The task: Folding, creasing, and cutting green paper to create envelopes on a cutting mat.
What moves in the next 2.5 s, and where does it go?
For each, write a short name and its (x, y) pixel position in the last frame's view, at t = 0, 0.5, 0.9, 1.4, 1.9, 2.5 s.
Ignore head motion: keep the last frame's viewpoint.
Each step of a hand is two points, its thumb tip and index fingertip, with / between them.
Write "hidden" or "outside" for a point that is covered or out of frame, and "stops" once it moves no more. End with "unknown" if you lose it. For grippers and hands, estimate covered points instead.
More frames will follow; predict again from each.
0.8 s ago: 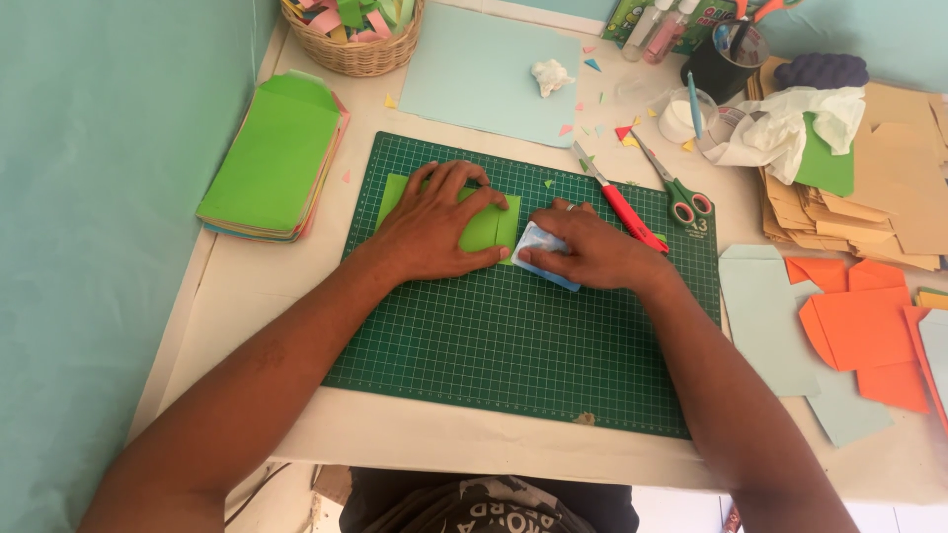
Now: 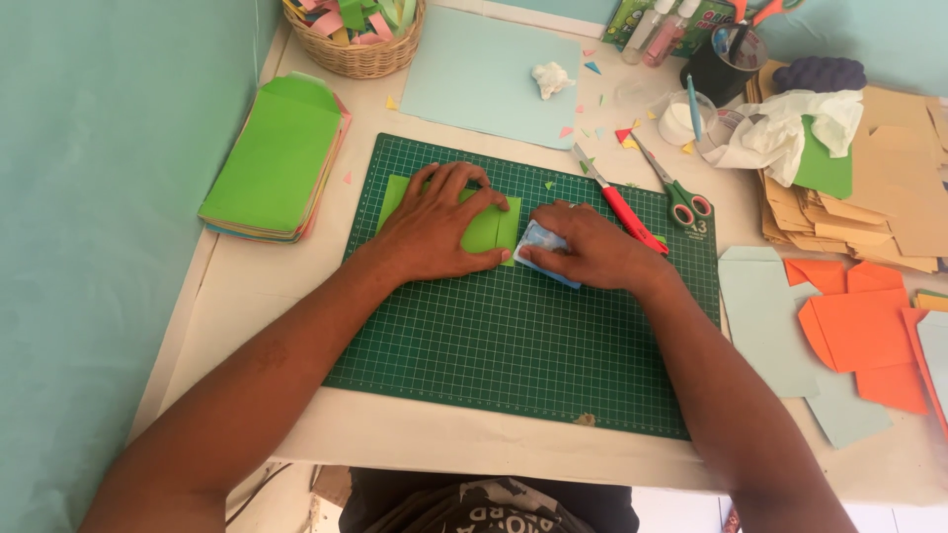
blue plastic card: (548, 253) (545, 224) (549, 198) (552, 251) (550, 250) (548, 214)
right hand: (527, 256)/(534, 244) (529, 219)/(542, 212) (531, 186)/(549, 184) (530, 253)/(541, 243) (526, 255)/(535, 241) (526, 208)/(546, 202)

